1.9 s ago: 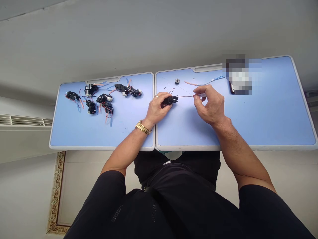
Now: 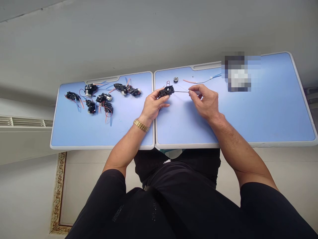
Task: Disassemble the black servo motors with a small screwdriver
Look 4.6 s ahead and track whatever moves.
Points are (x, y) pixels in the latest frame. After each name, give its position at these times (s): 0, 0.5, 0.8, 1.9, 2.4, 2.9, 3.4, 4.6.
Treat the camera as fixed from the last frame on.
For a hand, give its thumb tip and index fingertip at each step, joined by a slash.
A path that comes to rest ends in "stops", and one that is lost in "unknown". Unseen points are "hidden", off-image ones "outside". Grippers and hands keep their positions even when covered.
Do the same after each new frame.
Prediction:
small screwdriver: (190, 92) (190, 92) (191, 92) (183, 106) (192, 94) (194, 91) (195, 91) (191, 87)
black servo motor with wires: (166, 92) (154, 84) (147, 83) (171, 104) (168, 104) stops
black plastic motor cover: hidden hidden hidden hidden (183, 94) (186, 96) (187, 95) (185, 85)
left hand: (170, 98)/(167, 90) (158, 91)/(157, 85) (152, 88)/(151, 84) (173, 111)/(175, 102) (173, 110)/(174, 101) (171, 107)/(171, 98) stops
right hand: (191, 92)/(189, 93) (192, 92)/(189, 93) (192, 92)/(190, 93) (177, 109)/(174, 100) (184, 99)/(183, 94) (185, 97)/(189, 101) (186, 96)/(190, 100) (185, 89)/(186, 82)

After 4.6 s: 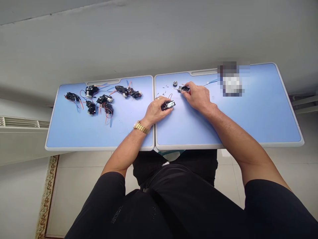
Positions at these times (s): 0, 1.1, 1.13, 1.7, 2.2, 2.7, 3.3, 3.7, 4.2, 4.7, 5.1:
small screwdriver: (189, 91) (201, 95) (201, 95) (200, 95) (200, 95) (193, 101) (188, 99) (192, 96) (190, 99) (183, 115) (190, 100)
black servo motor with wires: (168, 105) (169, 107) (169, 107) (168, 105) (168, 107) (169, 107) (171, 106) (168, 102) (164, 100) (162, 98) (166, 101)
left hand: (170, 109)/(171, 102) (172, 111)/(172, 103) (172, 111)/(172, 103) (168, 111)/(168, 100) (165, 110)/(170, 103) (166, 110)/(172, 104) (173, 111)/(173, 102) (173, 108)/(171, 101) (169, 101)/(168, 97) (165, 97)/(160, 97) (170, 105)/(167, 99)
right hand: (183, 93)/(184, 87) (198, 97)/(197, 98) (198, 97)/(197, 98) (197, 96)/(196, 97) (197, 97)/(196, 97) (186, 103)/(184, 103) (176, 101)/(181, 104) (180, 97)/(184, 105) (178, 104)/(189, 110) (177, 122)/(190, 122) (180, 102)/(186, 110)

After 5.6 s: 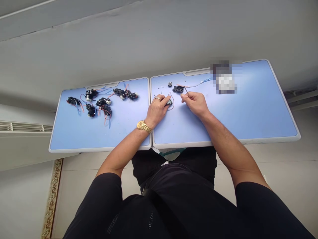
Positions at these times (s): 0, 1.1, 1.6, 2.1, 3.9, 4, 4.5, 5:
black servo motor with wires: (168, 102) (177, 105) (187, 108) (204, 98) (199, 89) stops
smartphone: (224, 78) (224, 78) (224, 78) (224, 78) hidden (241, 78) (245, 78) (246, 79)
left hand: (166, 106)/(170, 98) (175, 108)/(175, 101) (181, 112)/(184, 103) (177, 113)/(179, 106) (173, 112)/(175, 109) stops
right hand: (180, 95)/(184, 104) (186, 98)/(180, 97) (181, 110)/(182, 100) (200, 100)/(200, 92) unknown

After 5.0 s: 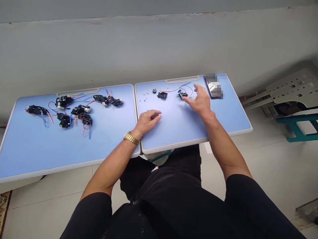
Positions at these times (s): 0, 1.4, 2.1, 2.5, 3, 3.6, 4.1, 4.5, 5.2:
black servo motor with white gear: (116, 102) (116, 102) (116, 102) (116, 102) (116, 102) (116, 102) (116, 102) (116, 102) (123, 102)
left hand: (160, 117)/(162, 114) (148, 112)/(150, 110) (150, 113)/(147, 103) (153, 109)/(149, 99) (152, 118)/(153, 109) (153, 109)/(153, 101) (157, 111)/(157, 102) (142, 114)/(145, 110) (128, 103)/(127, 101)
right hand: (184, 98)/(193, 86) (165, 105)/(162, 105) stops

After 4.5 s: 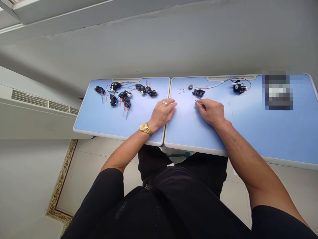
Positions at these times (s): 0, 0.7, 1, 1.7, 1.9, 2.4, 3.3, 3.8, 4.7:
small screwdriver: (200, 103) (200, 103) (200, 102) (201, 103) (202, 102) (203, 102) (202, 102) (201, 102) (201, 114)
black servo motor with white gear: (152, 92) (158, 91) (171, 91) (179, 100) (180, 101) (181, 104) (182, 106) stops
left hand: (172, 107)/(176, 103) (162, 94)/(162, 91) (169, 86)/(176, 88) (182, 104)/(185, 98) (183, 104)/(186, 101) (183, 108)/(187, 103) (184, 111)/(185, 105) stops
right hand: (198, 104)/(195, 104) (198, 104)/(195, 105) (199, 103)/(195, 104) (199, 105)/(196, 104) (201, 105)/(196, 103) (203, 104)/(197, 103) (201, 105)/(196, 105) (201, 105)/(196, 105) (198, 117)/(200, 116)

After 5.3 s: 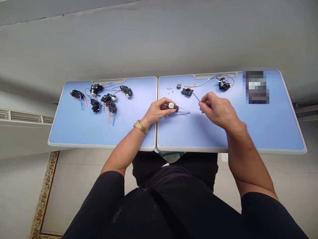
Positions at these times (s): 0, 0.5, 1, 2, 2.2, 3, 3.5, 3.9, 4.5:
small screwdriver: (200, 101) (196, 93) (194, 98) (184, 107) (184, 107) (186, 106) (193, 97) (188, 103) (187, 107)
right hand: (200, 105)/(201, 106) (195, 88)/(198, 93) (193, 96)/(197, 98) (176, 110)/(178, 110) (176, 110)/(177, 110) (178, 107)/(177, 107) (191, 95)/(188, 99) (183, 105)/(181, 108) (176, 113)/(178, 110)

